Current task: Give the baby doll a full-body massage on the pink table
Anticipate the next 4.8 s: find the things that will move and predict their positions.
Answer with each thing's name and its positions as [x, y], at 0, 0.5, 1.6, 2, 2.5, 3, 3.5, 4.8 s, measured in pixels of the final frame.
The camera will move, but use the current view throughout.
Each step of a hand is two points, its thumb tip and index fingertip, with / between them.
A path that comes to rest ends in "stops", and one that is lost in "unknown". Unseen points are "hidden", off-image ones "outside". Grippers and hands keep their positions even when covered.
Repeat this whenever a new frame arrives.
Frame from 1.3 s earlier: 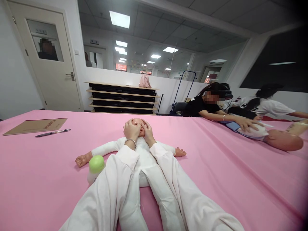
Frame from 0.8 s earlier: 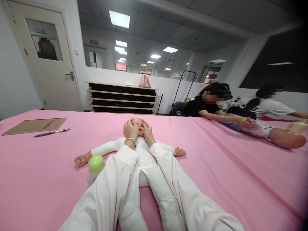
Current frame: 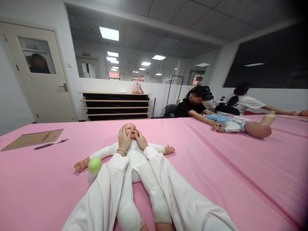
left hand: [129, 131]/[125, 126] [133, 136]/[126, 127] [134, 137]/[126, 127] [131, 135]/[126, 127] stops

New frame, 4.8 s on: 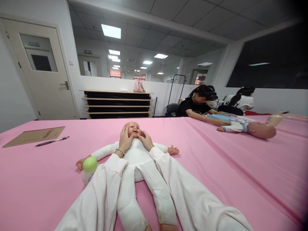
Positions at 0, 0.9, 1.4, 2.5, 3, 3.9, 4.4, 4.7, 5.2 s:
small lotion bottle with green cap: [90, 169] [90, 169] [90, 169] [90, 169] [90, 169] [102, 167] [110, 171] [113, 171] [95, 169]
left hand: [133, 133]/[129, 125] [134, 134]/[129, 126] [131, 134]/[129, 126] [130, 137]/[127, 128] [104, 177]/[106, 166] [102, 171]/[98, 159] [102, 176]/[111, 171] [106, 177]/[111, 168] [102, 169]/[83, 154]
right hand: [137, 135]/[138, 130] [138, 134]/[138, 130] [139, 134]/[138, 130] [140, 135]/[138, 130] [132, 150]/[129, 141] [128, 152]/[116, 161] stops

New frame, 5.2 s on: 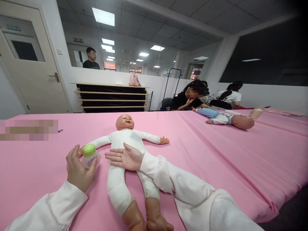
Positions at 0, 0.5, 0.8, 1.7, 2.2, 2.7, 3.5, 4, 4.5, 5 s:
left hand: [97, 157]/[77, 143] [116, 180]/[126, 169] [118, 180]/[124, 163] [119, 183]/[127, 168] [117, 183]/[125, 169] [113, 176]/[121, 163] [135, 150]/[138, 153] [132, 142]/[135, 144] [138, 153]/[142, 155] [134, 145]/[134, 149]
right hand: [123, 142]/[108, 150] [123, 140]/[103, 155] [122, 142]/[99, 161] unknown

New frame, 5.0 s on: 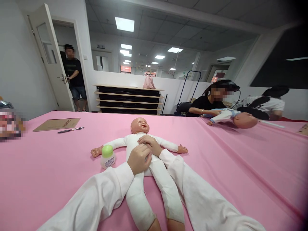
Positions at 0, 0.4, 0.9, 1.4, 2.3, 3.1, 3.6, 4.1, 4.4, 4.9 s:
left hand: [151, 152]/[151, 157] [157, 162]/[163, 162] [147, 149]/[147, 155] [157, 165]/[161, 163] [155, 161]/[153, 166] [145, 148]/[144, 155] [158, 168]/[159, 166] [146, 149]/[149, 152] [149, 154]/[146, 161] [159, 166]/[165, 161]
right hand: [144, 141]/[139, 144] [142, 142]/[134, 143] [150, 139]/[145, 140] [143, 142]/[135, 143] [141, 143]/[136, 144] [152, 134]/[149, 140] [141, 145]/[132, 149] [148, 139]/[141, 138] [150, 140]/[146, 143] [142, 143]/[133, 142]

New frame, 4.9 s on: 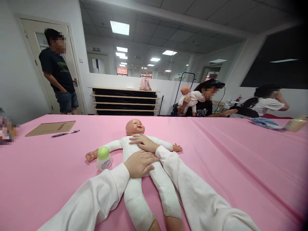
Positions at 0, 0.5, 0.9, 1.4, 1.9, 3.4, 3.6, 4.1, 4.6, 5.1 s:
left hand: [155, 166]/[160, 160] [142, 150]/[141, 157] [152, 164]/[154, 164] [145, 152]/[146, 155] [150, 163]/[151, 165] [152, 164]/[158, 160] [151, 163]/[157, 160] [150, 158]/[156, 156] [150, 163]/[155, 161] [144, 152]/[147, 152]
right hand: [138, 144]/[129, 143] [145, 140]/[140, 142] [139, 146]/[129, 151] [140, 135]/[137, 140] [134, 145]/[128, 147] [136, 144]/[129, 145] [139, 144]/[131, 144] [142, 141]/[136, 142] [141, 144]/[132, 146] [146, 137]/[141, 137]

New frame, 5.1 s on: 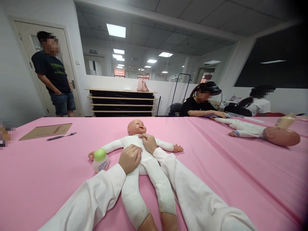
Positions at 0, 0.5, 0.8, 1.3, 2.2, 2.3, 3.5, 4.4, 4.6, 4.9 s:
left hand: [141, 152]/[144, 152] [147, 163]/[148, 163] [150, 162]/[156, 157] [140, 151]/[140, 154] [147, 156]/[152, 152] [144, 154]/[149, 150] [146, 157]/[151, 156] [150, 166]/[154, 162] [153, 168]/[158, 160] [144, 154]/[148, 153]
right hand: [143, 137]/[138, 138] [139, 145]/[129, 148] [139, 141]/[131, 140] [148, 138]/[144, 141] [139, 139]/[133, 138] [141, 139]/[135, 138] [141, 141]/[134, 140] [141, 144]/[132, 146] [139, 143]/[132, 144] [144, 140]/[137, 139]

